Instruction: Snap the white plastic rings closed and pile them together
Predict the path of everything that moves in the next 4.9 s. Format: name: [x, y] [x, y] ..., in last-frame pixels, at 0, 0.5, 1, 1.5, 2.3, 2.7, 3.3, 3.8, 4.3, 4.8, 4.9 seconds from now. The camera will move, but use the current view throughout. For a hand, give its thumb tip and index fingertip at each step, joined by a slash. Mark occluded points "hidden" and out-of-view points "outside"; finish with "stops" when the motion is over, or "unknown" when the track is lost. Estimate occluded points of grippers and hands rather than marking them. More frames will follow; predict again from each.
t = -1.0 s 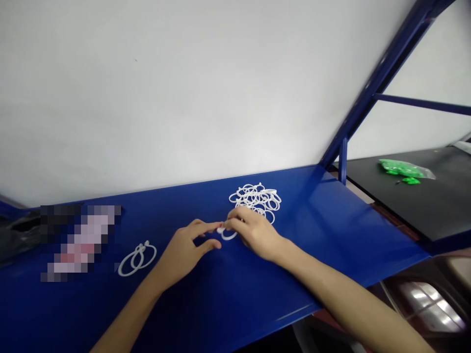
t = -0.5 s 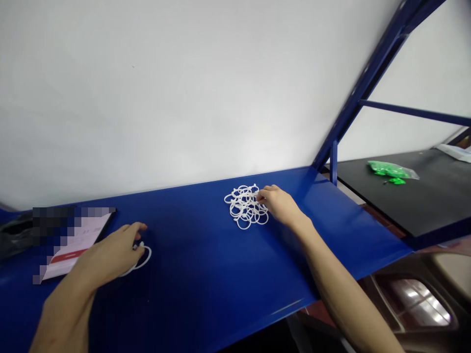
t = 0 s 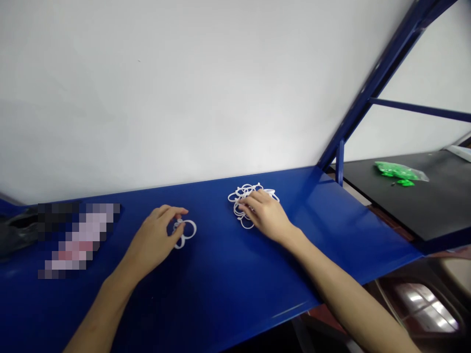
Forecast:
white plastic ring: [188, 229] [219, 228] [215, 232] [225, 229] [274, 197] [281, 215] stops
white plastic ring: [177, 240] [198, 244] hidden hidden [198, 231] [203, 225] [215, 231] [218, 234] [225, 226] [269, 195] hidden
left hand: [184, 222]/[186, 215] [209, 229]/[213, 223] [210, 225]/[214, 227] [215, 229]/[219, 220] [191, 225]/[192, 228] [195, 222]/[197, 219] [210, 228]/[215, 221] [215, 235]/[224, 218] [222, 233]/[225, 212] [207, 225]/[200, 211] [207, 226]/[201, 211]
right hand: [240, 208]/[239, 206] [225, 226]/[221, 222] [223, 229]/[220, 233] [230, 221]/[225, 221] [276, 197]/[271, 195] [268, 194]/[264, 192] [221, 232]/[218, 227] [226, 233]/[221, 234] [232, 221]/[225, 219] [268, 190]/[265, 190] [262, 189]/[262, 187]

